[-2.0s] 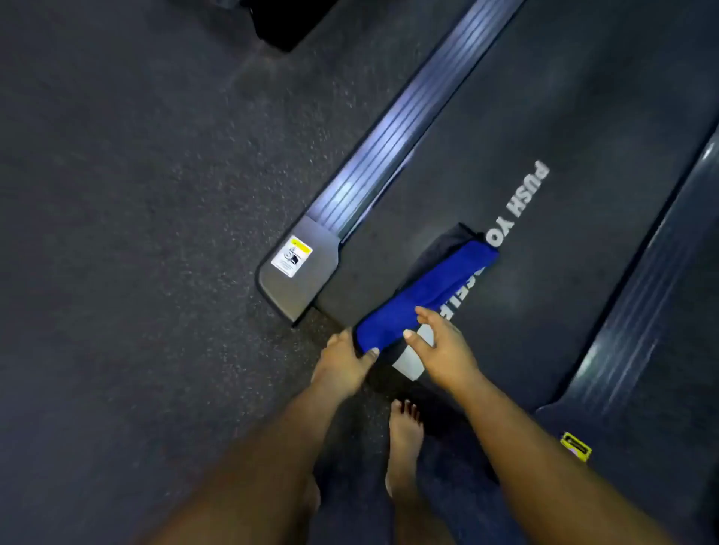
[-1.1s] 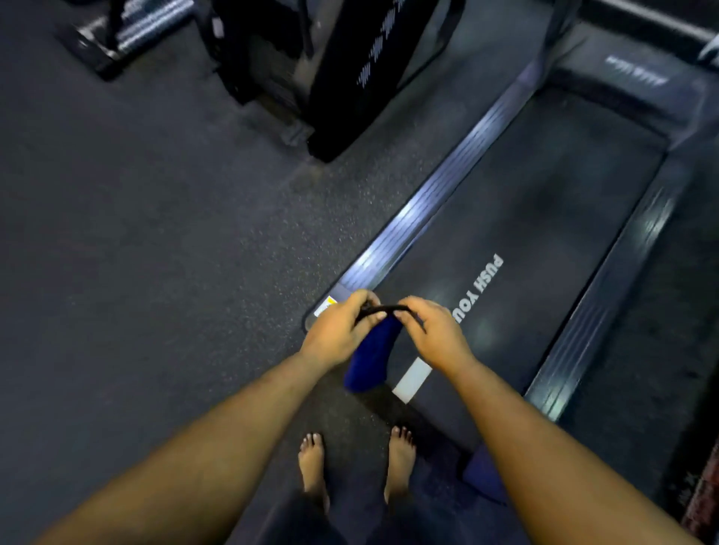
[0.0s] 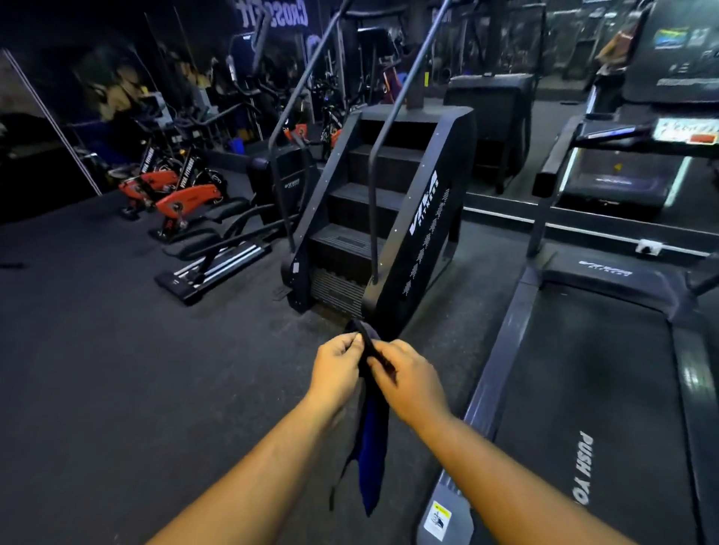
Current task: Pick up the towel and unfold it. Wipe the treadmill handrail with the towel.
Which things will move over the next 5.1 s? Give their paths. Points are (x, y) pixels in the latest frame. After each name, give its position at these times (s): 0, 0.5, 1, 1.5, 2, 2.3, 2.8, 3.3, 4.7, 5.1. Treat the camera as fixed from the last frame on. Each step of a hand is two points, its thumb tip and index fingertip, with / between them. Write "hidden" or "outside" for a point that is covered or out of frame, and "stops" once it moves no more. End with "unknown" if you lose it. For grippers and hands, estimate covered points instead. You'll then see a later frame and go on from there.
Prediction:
black and blue towel: (372, 418) (368, 313) (384, 238) (395, 249) (456, 215) (494, 183) (527, 177) (530, 174) (542, 159) (545, 163)
left hand: (361, 340)/(377, 341) (365, 276)/(369, 268) (374, 244)/(381, 242) (400, 224)/(398, 217) (456, 205)/(458, 198) (494, 168)/(496, 166) (532, 155)/(538, 153) (550, 152)/(567, 159) (541, 147)/(566, 141) (548, 152)/(568, 140)
right hand: (372, 359)/(367, 342) (378, 280)/(371, 277) (393, 193)/(391, 193) (418, 228)/(421, 233) (470, 213)/(477, 202) (515, 170)/(522, 170) (530, 159)/(552, 150) (539, 151)/(563, 155) (562, 144)/(576, 148) (557, 150)/(549, 157)

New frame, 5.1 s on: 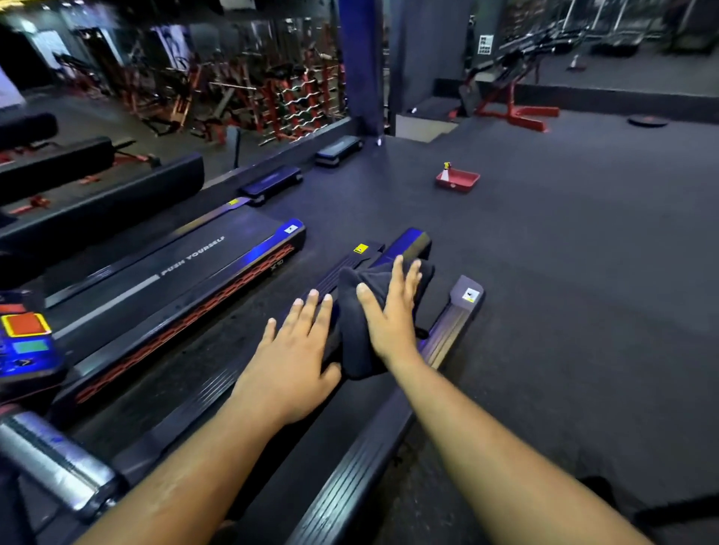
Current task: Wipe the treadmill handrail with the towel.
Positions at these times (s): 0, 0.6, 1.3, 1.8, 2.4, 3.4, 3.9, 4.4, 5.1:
black and blue towel: (376, 309) (408, 267) (379, 299) (375, 296) (396, 264) (397, 262) (311, 358) (309, 375) (331, 349)
left hand: (339, 356)/(326, 291) (339, 359)/(336, 298) (340, 358)/(336, 297) (339, 361)/(333, 299) (340, 361)/(335, 299) (340, 381)/(311, 304) (287, 470)/(231, 357) (279, 466)/(245, 354) (292, 473)/(267, 362)
right hand: (366, 276)/(400, 251) (403, 243)/(434, 242) (358, 305)/(368, 271) (343, 297)/(347, 275) (389, 256)/(420, 241) (359, 263)/(365, 253) (276, 371)/(277, 335) (294, 380)/(310, 333) (321, 336)/(355, 304)

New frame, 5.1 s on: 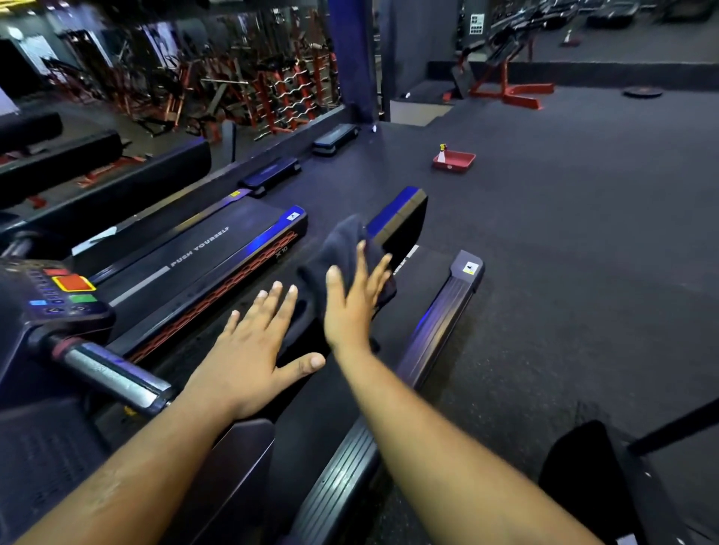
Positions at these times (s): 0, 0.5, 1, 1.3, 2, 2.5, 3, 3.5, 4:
black and blue towel: (343, 281) (388, 247) (372, 237) (384, 231) (273, 348) (253, 389) (251, 398) (263, 376) (319, 347)
left hand: (319, 358)/(291, 286) (323, 357)/(300, 289) (324, 358)/(299, 289) (321, 358)/(290, 290) (226, 423)/(165, 340) (201, 419)/(157, 338) (212, 436)/(173, 346) (239, 434)/(193, 343) (249, 441)/(217, 350)
right hand: (334, 268)/(362, 243) (373, 261)/(401, 261) (345, 246)/(359, 219) (351, 229)/(355, 211) (250, 352)/(250, 321) (198, 394)/(193, 352) (224, 432)/(221, 384) (254, 377)/(274, 325) (315, 337)/(349, 324)

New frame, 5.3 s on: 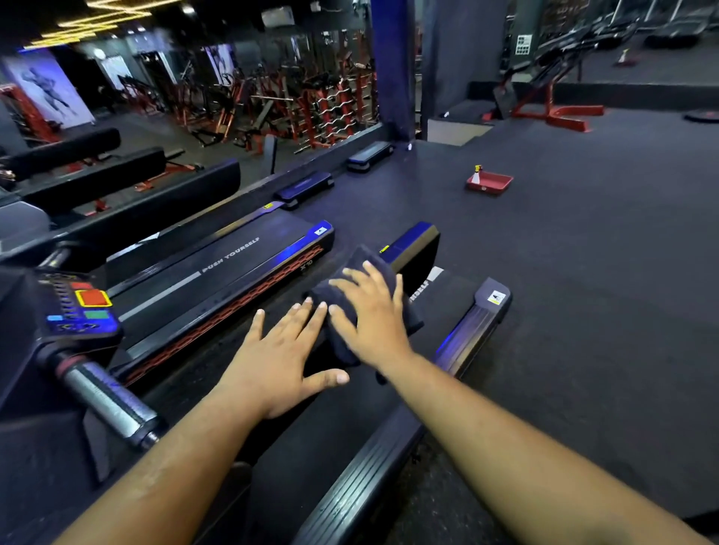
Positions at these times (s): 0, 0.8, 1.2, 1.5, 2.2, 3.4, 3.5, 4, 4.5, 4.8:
black and blue towel: (363, 303) (409, 277) (421, 258) (408, 270) (229, 437) (130, 524) (151, 498) outside outside outside
left hand: (348, 366)/(324, 295) (363, 356)/(340, 288) (364, 354)/(339, 289) (357, 362)/(330, 294) outside/(108, 459) outside outside outside outside outside
right hand: (340, 303)/(340, 280) (398, 270)/(424, 266) (401, 245)/(411, 226) (387, 253)/(398, 228) (210, 439)/(209, 385) (104, 510)/(121, 458) (117, 480)/(146, 442) outside outside outside

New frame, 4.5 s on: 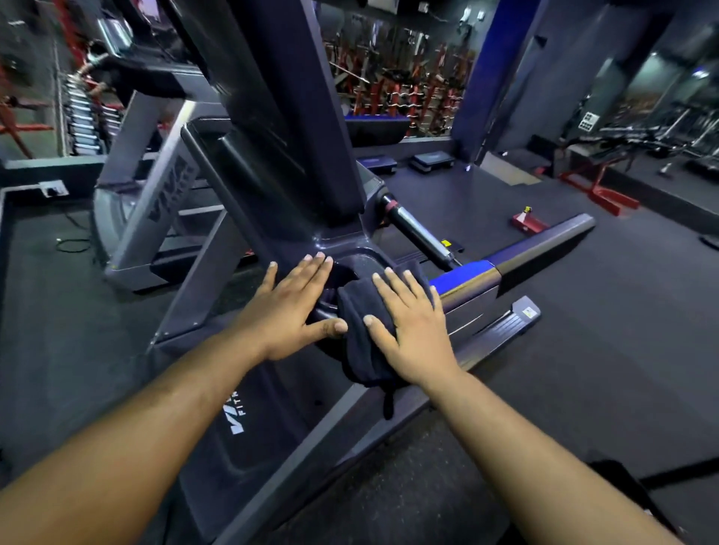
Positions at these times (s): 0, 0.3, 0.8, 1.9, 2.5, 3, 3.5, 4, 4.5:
black and blue towel: (384, 324) (362, 333) (391, 313) (357, 293) (350, 315) (322, 296) (324, 321) (356, 300) (334, 300)
left hand: (346, 324)/(328, 256) (337, 308)/(321, 251) (324, 295)/(312, 245) (310, 287)/(306, 240) (303, 292)/(308, 242) (275, 302)/(313, 246) (273, 287)/(316, 239) (282, 284)/(317, 238) (281, 276)/(316, 233)
right hand: (370, 321)/(375, 279) (346, 323)/(352, 285) (378, 291)/(378, 262) (317, 281)/(345, 249) (312, 306)/(335, 306) (285, 330)/(318, 284) (315, 315)/(334, 292) (329, 280)/(369, 250) (287, 279)/(323, 288)

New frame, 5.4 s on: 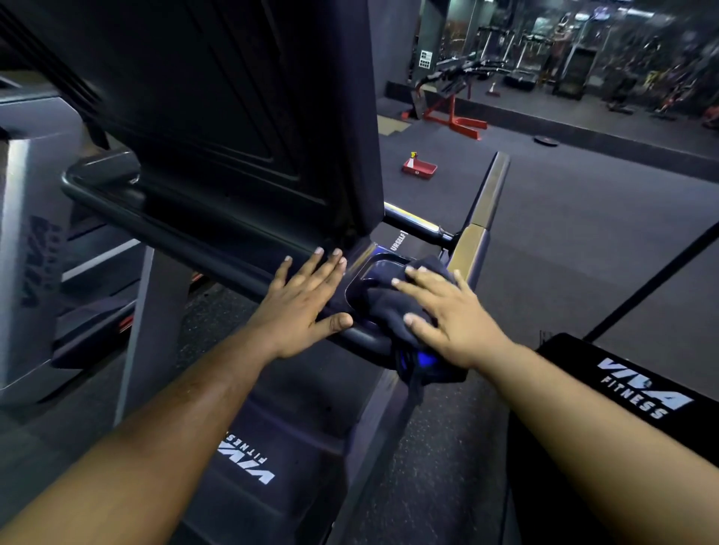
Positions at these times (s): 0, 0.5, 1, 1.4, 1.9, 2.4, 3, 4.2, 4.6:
black and blue towel: (416, 317) (411, 312) (411, 320) (442, 310) (472, 269) (478, 248) (487, 222) (495, 218) (478, 262)
left hand: (352, 317)/(342, 257) (360, 324)/(340, 259) (355, 317)/(334, 255) (421, 343)/(394, 262) (501, 309)/(440, 251) (513, 284)/(453, 233) (528, 241)/(474, 206) (527, 240)/(475, 210) (517, 288)/(445, 250)
right hand: (403, 316)/(394, 280) (374, 300)/(396, 259) (415, 324)/(408, 290) (441, 310)/(441, 268) (469, 265)/(456, 242) (475, 240)/(454, 222) (488, 221)/(471, 206) (495, 222)/(473, 203) (481, 289)/(451, 250)

